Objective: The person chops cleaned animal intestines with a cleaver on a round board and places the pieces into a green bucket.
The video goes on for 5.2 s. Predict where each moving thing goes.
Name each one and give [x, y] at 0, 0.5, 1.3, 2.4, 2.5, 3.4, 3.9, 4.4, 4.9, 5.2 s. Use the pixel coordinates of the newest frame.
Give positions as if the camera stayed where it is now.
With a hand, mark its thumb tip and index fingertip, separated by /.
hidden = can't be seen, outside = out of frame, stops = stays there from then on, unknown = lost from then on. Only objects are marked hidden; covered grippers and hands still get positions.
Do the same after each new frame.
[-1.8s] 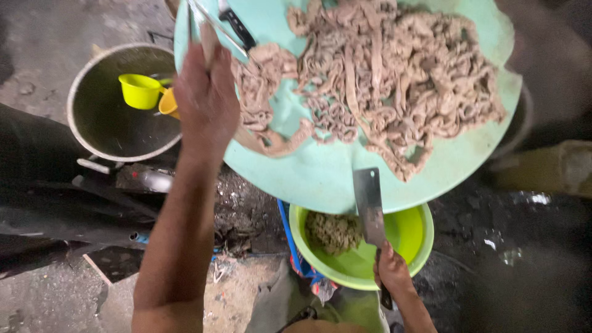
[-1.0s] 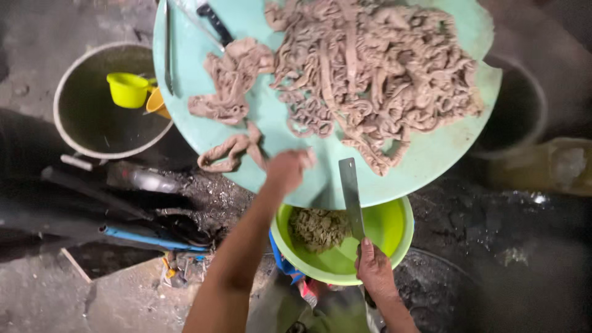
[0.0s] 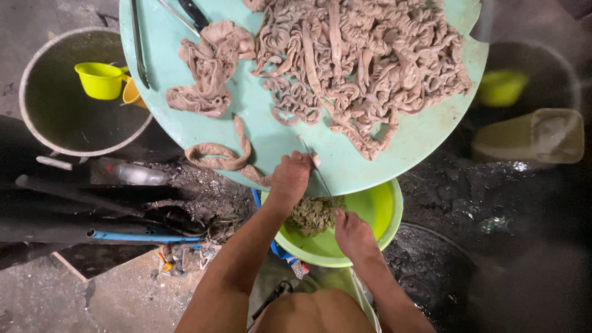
steel cleaver with black handle: [320, 179] [323, 180] [307, 147] [321, 168] [346, 171] [360, 202] [366, 202] [329, 190] [317, 182] [309, 164]
long tubular strand of intestine: [228, 158] [229, 155] [226, 154] [229, 156] [261, 174] [261, 174] [261, 174] [235, 153] [231, 156] [229, 152]
left hand: [303, 169]/[305, 161] [300, 162]/[303, 157] [300, 169]/[305, 161] [302, 161]/[302, 147] [311, 165]/[318, 144] [262, 90]/[266, 94] [228, 6]/outside [306, 172]/[303, 165] [300, 169]/[302, 164] [302, 177]/[294, 155]
right hand: [336, 216]/[341, 218] [344, 215]/[343, 222] [324, 180]/[330, 188] [339, 198]/[336, 205] [360, 207]/[352, 220] [376, 232]/[368, 252] [372, 244]/[379, 229] [350, 221]/[346, 226] [338, 213]/[339, 220] [328, 194]/[326, 201]

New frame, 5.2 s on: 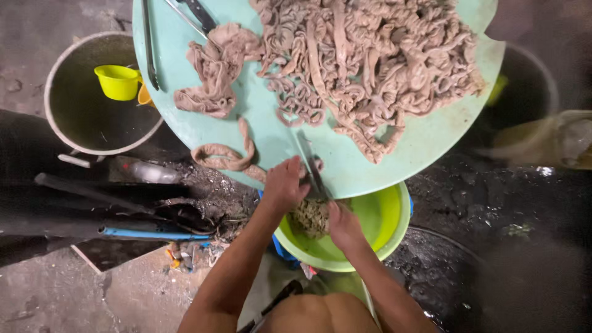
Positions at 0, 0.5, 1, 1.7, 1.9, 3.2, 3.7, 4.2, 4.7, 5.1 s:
steel cleaver with black handle: [314, 171] [316, 191] [316, 195] [329, 182] [339, 181] [315, 171] [325, 198] [317, 171] [306, 168] [320, 195]
left hand: [304, 185]/[296, 162] [300, 177]/[303, 171] [297, 182]/[293, 177] [309, 170]/[313, 160] [320, 176]/[318, 160] [309, 175]/[310, 169] [303, 177]/[301, 172] [300, 179]/[298, 172] [300, 182]/[299, 180] [298, 177]/[297, 175]
right hand: [331, 203]/[330, 209] [336, 224]/[337, 229] [337, 228]/[337, 232] [345, 213]/[344, 218] [353, 218]/[350, 224] [334, 201]/[335, 203] [344, 230]/[344, 234] [335, 202]/[334, 209] [329, 200]/[329, 202] [336, 230]/[336, 232]

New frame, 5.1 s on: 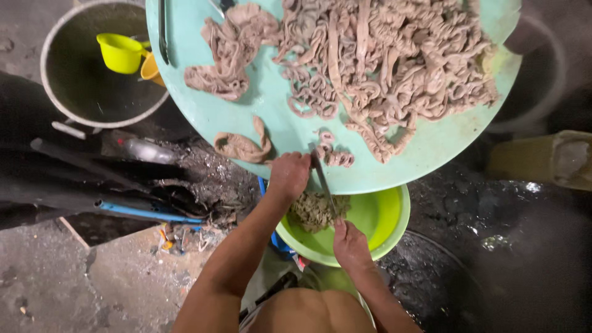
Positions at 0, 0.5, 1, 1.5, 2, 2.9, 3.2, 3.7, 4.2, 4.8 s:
steel cleaver with black handle: [325, 187] [320, 173] [318, 161] [329, 180] [329, 169] [318, 173] [328, 161] [316, 161] [318, 175] [312, 177]
left hand: [305, 167]/[304, 164] [302, 166]/[302, 165] [297, 167]/[294, 161] [312, 161]/[313, 160] [310, 165]/[308, 161] [305, 167]/[307, 164] [310, 157]/[308, 152] [305, 162]/[307, 157] [302, 161]/[303, 160] [296, 162]/[297, 159]
right hand: [339, 222]/[338, 225] [338, 216]/[336, 220] [334, 191]/[330, 197] [344, 212]/[342, 218] [346, 209]/[343, 214] [336, 201]/[336, 206] [339, 191]/[337, 198] [335, 191]/[333, 198] [336, 207]/[335, 213] [333, 211]/[331, 214]

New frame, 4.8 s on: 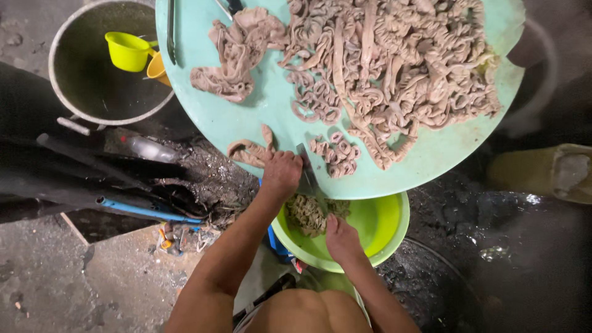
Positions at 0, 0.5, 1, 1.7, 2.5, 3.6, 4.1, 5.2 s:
steel cleaver with black handle: [313, 183] [337, 176] [321, 176] [320, 173] [331, 168] [329, 166] [319, 164] [338, 179]
long tubular strand of intestine: [254, 154] [258, 168] [256, 165] [260, 170] [263, 170] [268, 159] [278, 161] hidden
left hand: [297, 168]/[298, 165] [312, 161]/[310, 158] [300, 170]/[303, 163] [309, 164]/[305, 162] [311, 169]/[312, 160] [291, 170]/[292, 164] [303, 166]/[304, 162] [306, 210]/[306, 207]
right hand: [332, 218]/[330, 221] [344, 219]/[346, 216] [336, 208]/[333, 215] [338, 202]/[335, 210] [342, 202]/[338, 206] [340, 206]/[337, 209] [333, 200]/[333, 203] [352, 213]/[348, 222]

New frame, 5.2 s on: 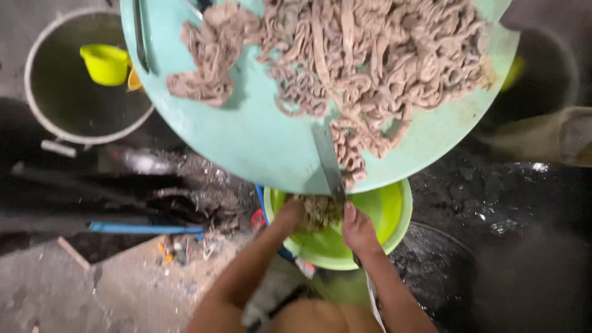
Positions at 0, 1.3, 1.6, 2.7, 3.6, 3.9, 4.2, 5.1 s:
steel cleaver with black handle: [331, 169] [345, 173] [348, 173] [314, 167] [301, 153] [306, 171] [295, 158] [325, 164]
long tubular strand of intestine: hidden [315, 165] [296, 147] [302, 149] [295, 150] [291, 158] [286, 157] [287, 147]
left hand: [301, 204]/[301, 201] [309, 166]/[314, 165] [285, 165]/[276, 157] [297, 159]/[300, 150] [292, 163]/[292, 152] [288, 176]/[284, 154] [285, 168]/[283, 157] [279, 155]/[287, 145]
right hand: [348, 203]/[345, 212] [364, 208]/[357, 221] [366, 207]/[360, 216] [329, 208]/[332, 202] [323, 184]/[324, 190] [330, 207]/[329, 210] [320, 184]/[321, 191] [342, 199]/[341, 201]

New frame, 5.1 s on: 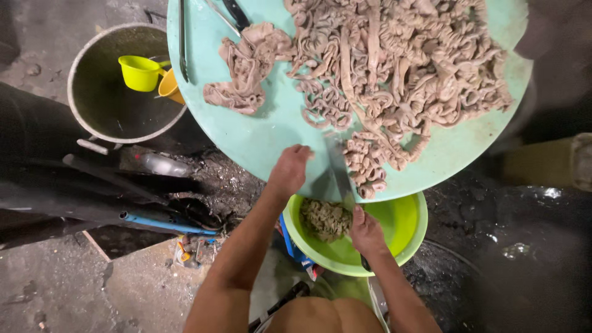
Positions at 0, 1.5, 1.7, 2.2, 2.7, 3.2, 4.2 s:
steel cleaver with black handle: [340, 174] [318, 178] [310, 178] [401, 204] [374, 223] [382, 187] [385, 204]
long tubular strand of intestine: [307, 154] [302, 165] [303, 167] hidden hidden hidden hidden
bunch of chopped intestine rings: [364, 166] [364, 166] [364, 166] [364, 165] [347, 196] [340, 215] [340, 215]
left hand: [299, 162]/[308, 153] [299, 173]/[299, 163] [301, 175]/[301, 170] [360, 172]/[350, 145] [339, 206]/[344, 195] [347, 159]/[355, 147] [345, 152]/[349, 141]
right hand: [356, 208]/[354, 211] [344, 213]/[342, 216] [333, 208]/[332, 214] [407, 242]/[400, 251] [400, 254]/[397, 256] [408, 219]/[405, 227] [407, 237]/[403, 243]

